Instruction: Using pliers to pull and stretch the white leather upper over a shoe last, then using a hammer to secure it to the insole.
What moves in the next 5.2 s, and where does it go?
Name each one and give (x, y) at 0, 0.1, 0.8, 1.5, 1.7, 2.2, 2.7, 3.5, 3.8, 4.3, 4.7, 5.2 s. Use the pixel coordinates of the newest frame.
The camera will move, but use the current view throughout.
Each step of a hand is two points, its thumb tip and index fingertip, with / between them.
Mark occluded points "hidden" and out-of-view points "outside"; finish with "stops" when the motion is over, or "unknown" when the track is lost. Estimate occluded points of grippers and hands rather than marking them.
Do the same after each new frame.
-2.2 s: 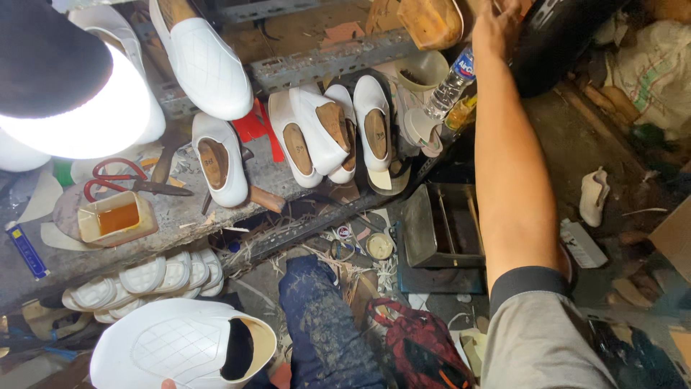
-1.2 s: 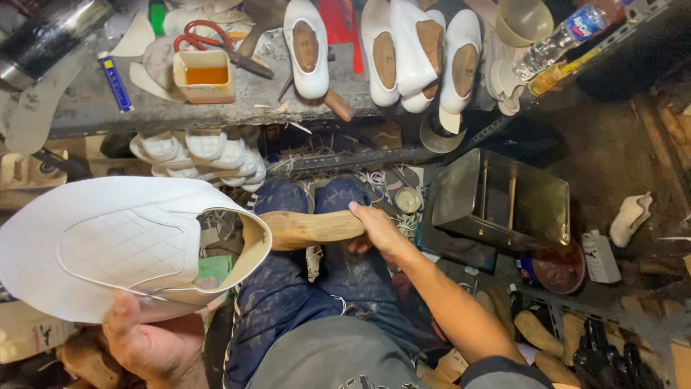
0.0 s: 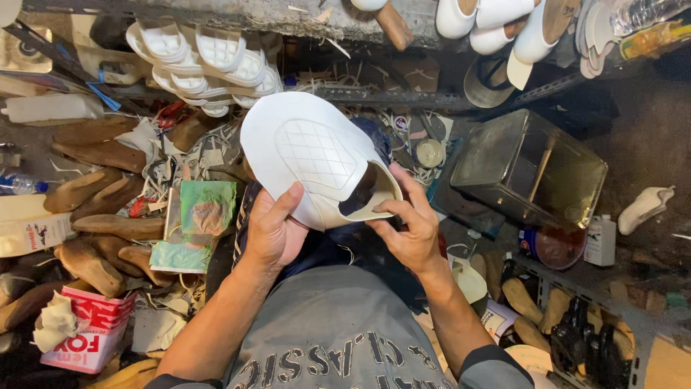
white leather shoe upper: (315, 162) (320, 150) (307, 174) (310, 171) (309, 170) (309, 172) (306, 179) (307, 174) stops
wooden shoe last with insole: hidden hidden (360, 175) (362, 172) (363, 172) (363, 177) (353, 187) (355, 182) (354, 181) (358, 178) stops
left hand: (298, 187)/(302, 163) (276, 167)/(279, 141) (241, 182)/(240, 178) (246, 176)/(244, 179) (249, 174)/(249, 176) (240, 181)/(240, 183) (229, 189)/(229, 190) (231, 185)/(234, 188) (230, 186)/(236, 188) (236, 179)/(237, 178) (239, 177)/(241, 185) (238, 178)/(240, 185)
right hand: (364, 225)/(377, 208) (383, 208)/(393, 206) (365, 197)/(373, 162) (370, 189)/(372, 163) (373, 188)/(374, 162) (371, 190)/(376, 165) (376, 200)/(385, 165) (370, 192)/(375, 171) stops

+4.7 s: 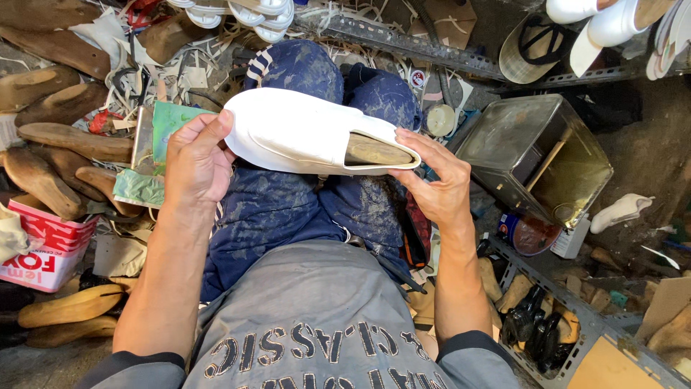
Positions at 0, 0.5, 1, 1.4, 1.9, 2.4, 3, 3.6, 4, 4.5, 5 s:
white leather shoe upper: (313, 133) (314, 133) (325, 141) (385, 159) (391, 193) (393, 224) (238, 146) (194, 85) (228, 96) (306, 173) (329, 186)
wooden shoe last with insole: (373, 152) (376, 151) (396, 152) (443, 149) (385, 218) (387, 238) (218, 197) (175, 132) (236, 129) (311, 201) (271, 136)
metal lasting pliers: (397, 270) (397, 270) hidden hidden hidden hidden hidden (388, 263) (411, 261) (387, 268) (397, 301)
left hand: (228, 119)/(230, 130) (228, 121)/(229, 130) (245, 132)/(247, 139) (287, 181)/(295, 187) (393, 219)/(402, 166) (394, 251)/(415, 200) (103, 186)/(112, 111) (125, 109)/(112, 47) (251, 131)/(233, 59) (332, 205)/(336, 165) (326, 239)/(368, 205)
right hand: (386, 171)/(398, 147) (387, 171)/(398, 147) (380, 190)/(420, 156) (309, 194)/(297, 172) (378, 195)/(384, 149) (390, 246)/(385, 184) (337, 238)/(348, 171) (386, 263)/(394, 257) (435, 264)/(394, 233) (380, 279)/(357, 269) (393, 326)/(378, 286)

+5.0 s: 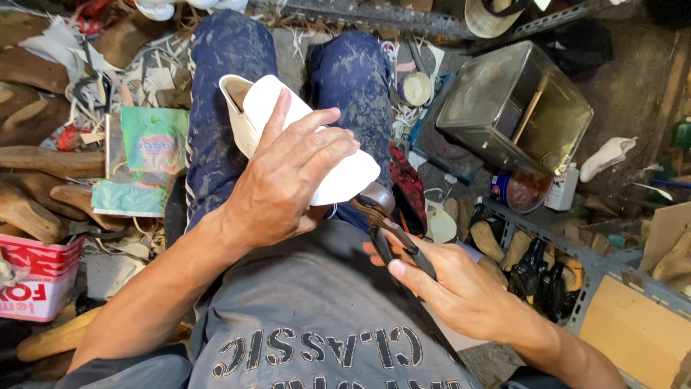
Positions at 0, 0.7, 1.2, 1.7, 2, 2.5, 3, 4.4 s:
white leather shoe upper: (308, 140) (300, 138) (290, 85) (282, 50) (284, 45) (256, 30) (270, 78) (284, 107)
wooden shoe last with insole: (238, 93) (234, 79) hidden hidden hidden hidden hidden hidden
metal lasting pliers: (391, 229) (385, 228) (352, 164) (345, 140) (341, 129) (316, 113) (319, 150) (359, 199)
left hand: (315, 201)/(350, 150) (329, 192)/(344, 137) (304, 118)/(309, 59) (291, 102)/(292, 25) (291, 88)/(290, 14) (268, 83)/outside (270, 152)/(268, 29) (298, 153)/(290, 104)
right hand: (395, 269)/(374, 238) (395, 272)/(378, 265) (359, 206)/(355, 180) (363, 188)/(353, 202) (348, 173)/(341, 168) (313, 142)/(312, 124) (321, 175)/(328, 198) outside

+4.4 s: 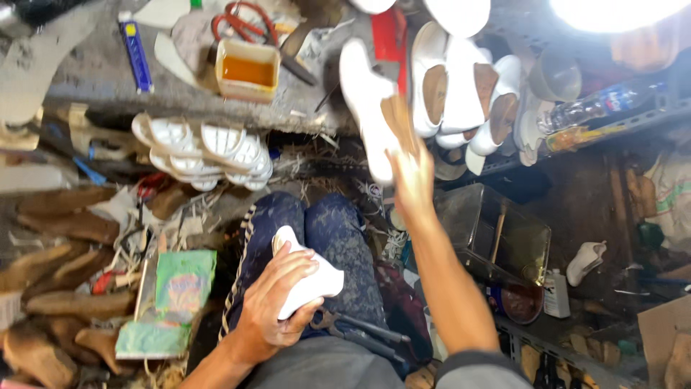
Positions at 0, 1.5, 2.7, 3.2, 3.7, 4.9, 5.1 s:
white leather shoe upper: (310, 276) (316, 256) (317, 265) stops
wooden-handled hammer: hidden hidden (376, 136) (363, 99) (372, 129) stops
left hand: (319, 307)/(314, 274) (328, 269)/(299, 218) (319, 226)/(320, 213) (311, 224)/(309, 204) (314, 222)/(313, 202) (323, 239)/(316, 202) (323, 240)/(322, 209)

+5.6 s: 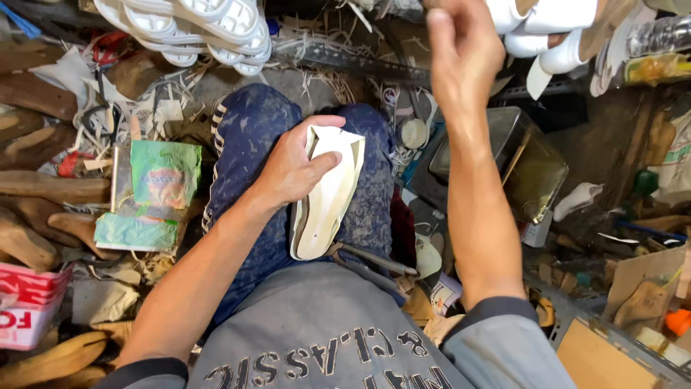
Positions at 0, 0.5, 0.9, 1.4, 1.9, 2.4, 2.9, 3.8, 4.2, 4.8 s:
wooden-handled hammer: (430, 6) outside outside outside outside outside outside outside outside (429, 1)
left hand: (336, 163)/(344, 133) (337, 155)/(329, 110) (332, 147)/(327, 109) (333, 145)/(327, 108) (334, 146)/(329, 109) (333, 144)/(327, 106) (333, 146)/(328, 107) (336, 162)/(330, 105) (340, 162)/(334, 111) (340, 162)/(348, 132)
right hand: (439, 27)/(432, 33) outside outside outside outside outside outside (355, 144)/(349, 136) (351, 148)/(348, 144) (439, 0)/outside

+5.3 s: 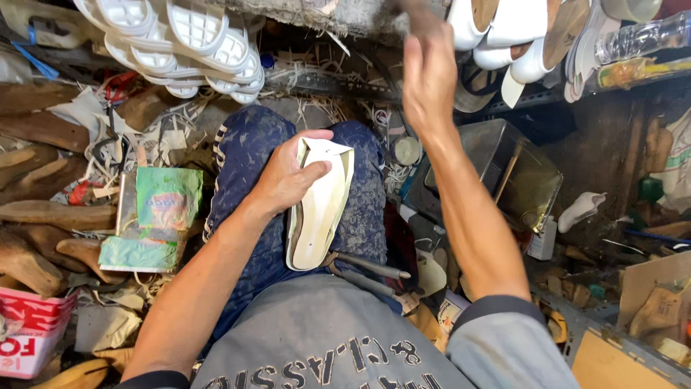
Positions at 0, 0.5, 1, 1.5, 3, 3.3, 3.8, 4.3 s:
white leather shoe upper: (320, 198) (317, 205) (316, 202) (301, 156) (308, 168) (308, 169) (313, 177) (311, 179)
wooden shoe last with insole: (320, 209) (317, 213) (315, 211) (305, 178) (308, 192) (308, 195) (312, 202) (313, 202)
metal lasting pliers: (365, 271) (365, 271) (365, 271) (365, 271) (407, 210) (417, 206) (371, 230) (329, 243)
wooden-handled hammer: (419, 17) (366, 151) (370, 149) outside hidden hidden hidden hidden
left hand: (326, 169)/(333, 143) (331, 172)/(333, 143) (325, 170)/(327, 142) (259, 215)/(244, 180) (268, 216)/(259, 182) (267, 219)/(259, 186) (274, 220)/(264, 190) (290, 223)/(275, 194)
right hand: (402, 58)/(404, 35) (351, 173)/(355, 159) (355, 164)/(361, 148) (391, 22)/outside (427, 226)/(392, 223) (428, 215)/(401, 222) (371, 234)/(353, 228) (342, 273)/(334, 260)

